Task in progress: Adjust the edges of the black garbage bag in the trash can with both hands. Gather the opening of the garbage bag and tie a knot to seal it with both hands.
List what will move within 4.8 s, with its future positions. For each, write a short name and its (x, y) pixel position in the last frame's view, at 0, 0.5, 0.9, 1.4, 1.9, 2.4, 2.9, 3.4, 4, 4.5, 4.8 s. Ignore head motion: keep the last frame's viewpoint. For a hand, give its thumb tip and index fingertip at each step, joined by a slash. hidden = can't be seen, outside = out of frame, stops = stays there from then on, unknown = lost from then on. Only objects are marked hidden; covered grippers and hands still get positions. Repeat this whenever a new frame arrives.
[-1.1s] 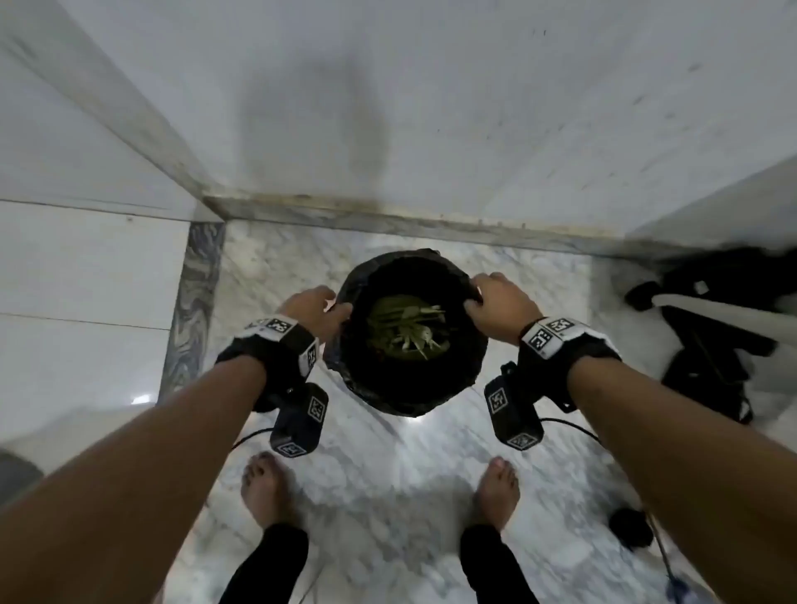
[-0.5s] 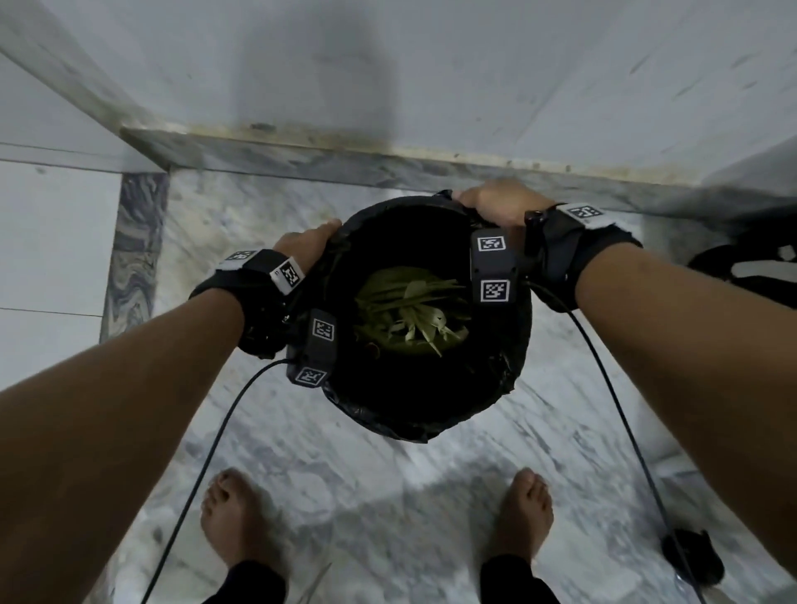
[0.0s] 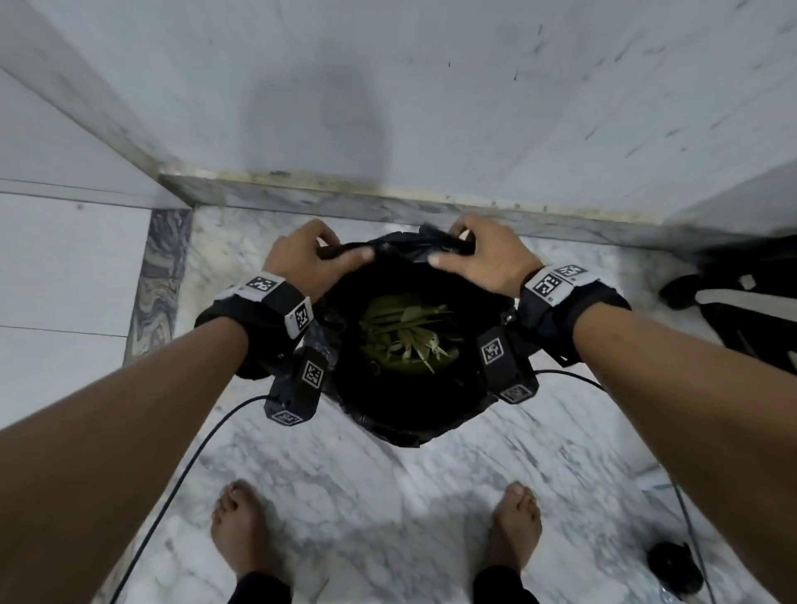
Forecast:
black garbage bag: (406, 334) (409, 348) (406, 347) (413, 356) (413, 345) (431, 327) (406, 366) (417, 370) (412, 332) (413, 334) (417, 337)
left hand: (363, 248)/(336, 251) (335, 281)/(283, 249) (348, 403)/(351, 406) (388, 427)/(383, 440) (311, 314)/(300, 321) (253, 277)/(276, 294) (392, 342)/(403, 325) (403, 353)/(389, 337) (303, 303)/(307, 300) (300, 314)/(325, 320) (308, 329)/(316, 341)
right hand: (436, 255)/(451, 244) (472, 288)/(502, 255) (492, 402)/(488, 400) (488, 414)/(488, 429) (528, 331)/(537, 343) (597, 256)/(602, 259) (420, 369)/(427, 338) (402, 320)/(424, 295) (517, 327)/(496, 330) (517, 339)/(497, 341) (527, 339)/(511, 346)

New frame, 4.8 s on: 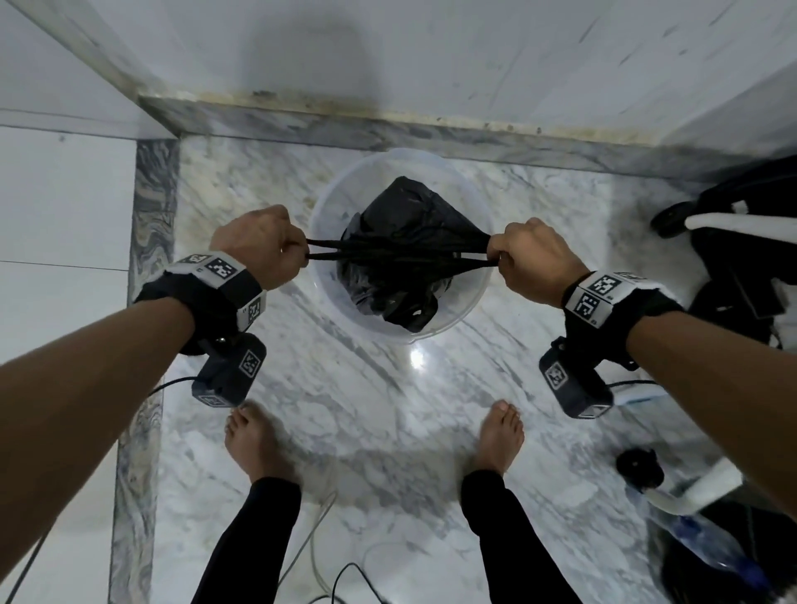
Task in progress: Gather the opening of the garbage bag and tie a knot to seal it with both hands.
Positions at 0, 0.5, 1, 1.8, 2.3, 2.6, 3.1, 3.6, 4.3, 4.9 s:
black garbage bag: (403, 253) (395, 270) (394, 268) (392, 266) (391, 274) (389, 277) (394, 254) (397, 258) stops
left hand: (299, 243)/(307, 258) (306, 186)/(305, 188) (298, 221)/(330, 212) (311, 250)/(321, 215) (380, 206)/(383, 192) (386, 204)/(387, 192) (340, 208)/(341, 210) (319, 239)/(320, 241) (319, 254)/(322, 252) (331, 262)/(328, 251)
right hand: (510, 254)/(495, 263) (476, 300)/(496, 297) (492, 203)/(501, 234) (466, 257)/(486, 247) (387, 258)/(391, 200) (382, 263)/(372, 218) (434, 217)/(441, 219) (478, 244)/(471, 241) (488, 266)/(477, 260) (484, 268)/(477, 259)

